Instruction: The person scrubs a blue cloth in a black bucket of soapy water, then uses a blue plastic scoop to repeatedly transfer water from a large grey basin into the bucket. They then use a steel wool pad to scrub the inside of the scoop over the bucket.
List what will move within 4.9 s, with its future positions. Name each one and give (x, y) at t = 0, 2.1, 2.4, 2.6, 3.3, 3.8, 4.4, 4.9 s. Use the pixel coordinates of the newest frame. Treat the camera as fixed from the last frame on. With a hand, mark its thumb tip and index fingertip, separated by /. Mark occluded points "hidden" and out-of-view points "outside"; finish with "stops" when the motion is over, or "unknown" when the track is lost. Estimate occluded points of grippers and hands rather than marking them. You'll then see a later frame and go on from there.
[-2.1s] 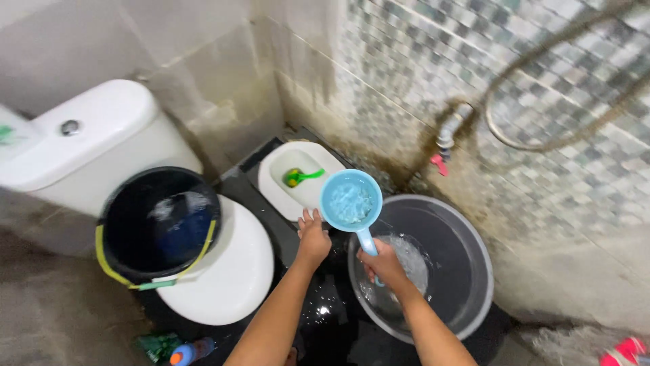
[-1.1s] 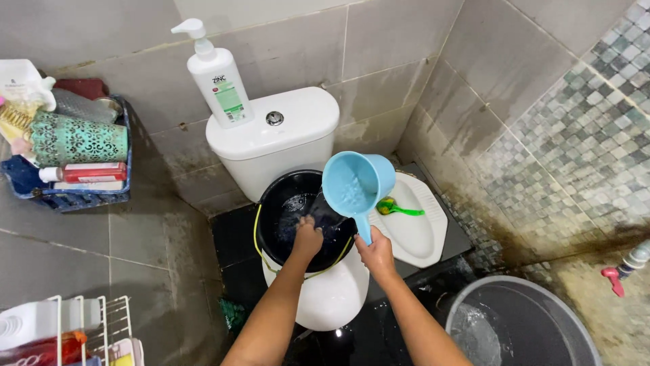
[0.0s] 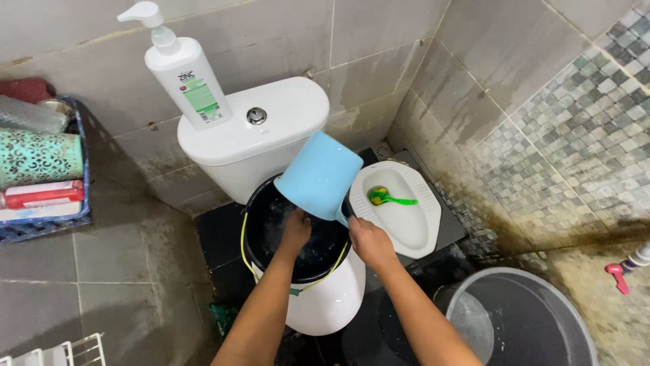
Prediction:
blue plastic scoop: (320, 178) (491, 309) (488, 305) (475, 294) (467, 275) (522, 279) (486, 250) (382, 215)
left hand: (308, 218)/(307, 207) (447, 276)/(453, 250) (452, 277)/(458, 250) (452, 276)/(458, 250) (457, 273)/(462, 248) (470, 303)/(467, 280) (431, 268)/(427, 253) (345, 233)/(344, 234)
right hand: (353, 231)/(353, 224) (474, 328)/(475, 328) (461, 321)/(464, 320) (454, 309)/(457, 309) (462, 307)/(462, 309) (510, 325)/(511, 328) (469, 309)/(470, 309) (383, 274)/(385, 273)

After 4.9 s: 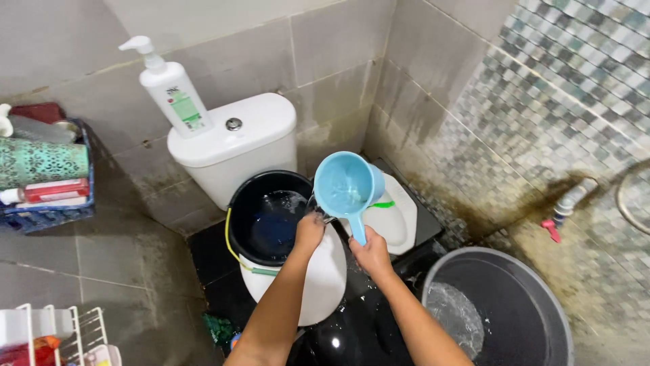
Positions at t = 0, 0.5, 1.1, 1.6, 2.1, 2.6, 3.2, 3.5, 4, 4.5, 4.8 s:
blue plastic scoop: (346, 186) (324, 176) (312, 175) (310, 177) (400, 193) (477, 247) (485, 278) (470, 283) (454, 317) (426, 293) (443, 271)
left hand: (320, 216)/(320, 218) (290, 214)/(289, 217) (290, 216)/(289, 214) (302, 214)/(302, 213) (369, 226)/(367, 212) (429, 267)/(423, 246) (422, 275)/(425, 248) (420, 280)/(424, 251) (414, 275)/(419, 248) stops
right hand: (351, 239)/(353, 239) (329, 227)/(333, 226) (324, 228)/(330, 224) (336, 227)/(338, 223) (410, 248)/(413, 247) (482, 301)/(485, 299) (488, 319)/(487, 313) (475, 318)/(477, 317) (444, 336)/(447, 337) (440, 326)/(441, 326) (453, 311)/(452, 310)

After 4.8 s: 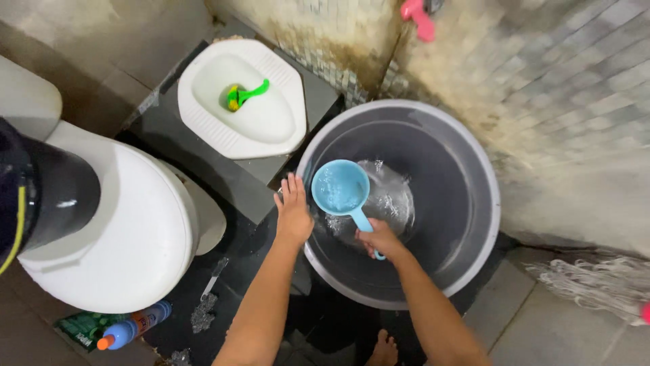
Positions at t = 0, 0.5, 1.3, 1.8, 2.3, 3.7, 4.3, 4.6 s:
blue plastic scoop: (340, 189) (322, 173) (43, 182) outside outside outside outside outside
left hand: (304, 213)/(296, 178) (307, 221)/(305, 205) (91, 212)/(101, 207) (83, 215)/(82, 193) (87, 213)/(86, 191) (108, 306)/(100, 287) outside outside
right hand: (357, 236)/(357, 233) (333, 252)/(337, 249) (106, 276)/(121, 269) (69, 238)/(87, 229) (55, 231)/(59, 222) outside/(94, 359) outside outside

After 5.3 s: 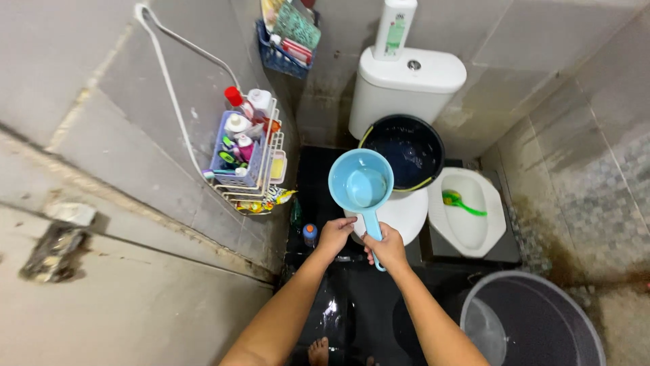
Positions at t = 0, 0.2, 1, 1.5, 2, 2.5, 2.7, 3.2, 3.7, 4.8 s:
blue plastic scoop: (361, 182) (361, 194) (346, 226) (338, 237) (338, 242) (345, 246) (345, 246) (350, 245) (356, 251) (406, 263)
left hand: (352, 226)/(356, 220) (355, 232)/(358, 227) (353, 251)/(350, 248) (343, 255)/(341, 250) (336, 262)/(334, 258) (329, 265)/(328, 260) (328, 267)/(327, 262) (334, 262)/(336, 261) (334, 268)/(334, 267) (353, 273)/(350, 267)
right hand: (364, 236)/(365, 235) (366, 247)/(367, 245) (362, 268)/(362, 266) (358, 270)/(358, 267) (353, 270)/(354, 268) (358, 270)/(358, 266) (359, 270)/(360, 268) (363, 269)/(364, 267) (369, 277)/(369, 274) (410, 296)/(410, 295)

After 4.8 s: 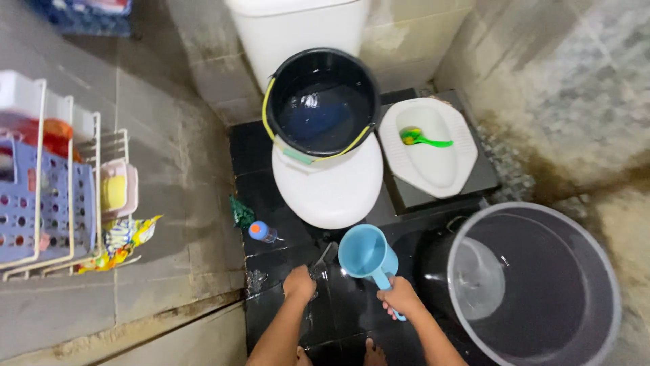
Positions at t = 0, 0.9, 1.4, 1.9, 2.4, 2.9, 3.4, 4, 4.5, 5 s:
blue plastic scoop: (367, 253) (500, 238) (515, 259) (500, 277) (465, 248) (508, 229) (509, 184) (396, 170) (379, 155) (381, 158)
steel wool pad: (310, 289) (413, 255) (439, 244) (446, 233) (448, 233) (441, 241) (432, 245) (373, 234) (336, 187) (344, 190)
small grey brush: (324, 257) (406, 222) (428, 212) (435, 206) (436, 206) (428, 205) (414, 206) hidden hidden hidden
left hand: (310, 281)/(306, 275) (416, 251)/(406, 237) (450, 237)/(435, 224) (460, 227)/(452, 220) (461, 228)/(454, 222) (452, 232)/(449, 231) (445, 230)/(437, 226) (383, 218)/(372, 203) (334, 191)/(332, 176) (340, 191)/(337, 177)
right hand: (380, 296)/(380, 291) (496, 281)/(493, 286) (502, 290)/(503, 290) (482, 290)/(483, 293) (468, 272)/(466, 276) (475, 269)/(478, 259) (460, 232)/(468, 222) (389, 226)/(392, 216) (376, 216)/(377, 207) (378, 215)/(379, 204)

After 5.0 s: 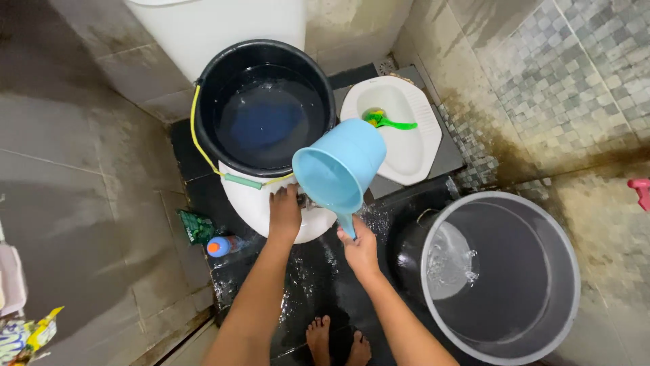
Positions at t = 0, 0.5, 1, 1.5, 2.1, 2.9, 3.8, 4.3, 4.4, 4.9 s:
blue plastic scoop: (339, 168) (330, 165) (292, 191) (248, 234) (186, 265) (148, 305) (128, 325) (127, 331) (124, 330) (160, 297)
steel wool pad: (304, 201) (308, 217) (286, 237) hidden hidden (193, 352) outside outside outside (222, 357)
small grey brush: hidden hidden (276, 214) (299, 177) (299, 177) (299, 177) (299, 177) (299, 177) (299, 177) hidden
yellow soap pouch: (27, 339) (27, 339) (27, 339) (27, 339) (27, 339) (27, 339) (6, 326) (28, 357) (55, 362) (218, 332)
left hand: (300, 203)/(294, 188) (300, 207)/(292, 187) (292, 242)/(290, 230) (271, 271)/(283, 269) (221, 293)/(229, 292) (186, 332)/(192, 336) (155, 354)/(162, 361) (157, 365)/outside (155, 364)/(164, 365) (197, 345)/(202, 345)
right hand: (340, 233)/(341, 221) (344, 235)/(342, 221) (332, 261)/(319, 236) (282, 303)/(280, 268) (220, 330)/(222, 308) (134, 302)/(135, 286) (63, 281)/(69, 277) (74, 272)/(69, 266) (92, 262)/(94, 262) (186, 278)/(202, 220)

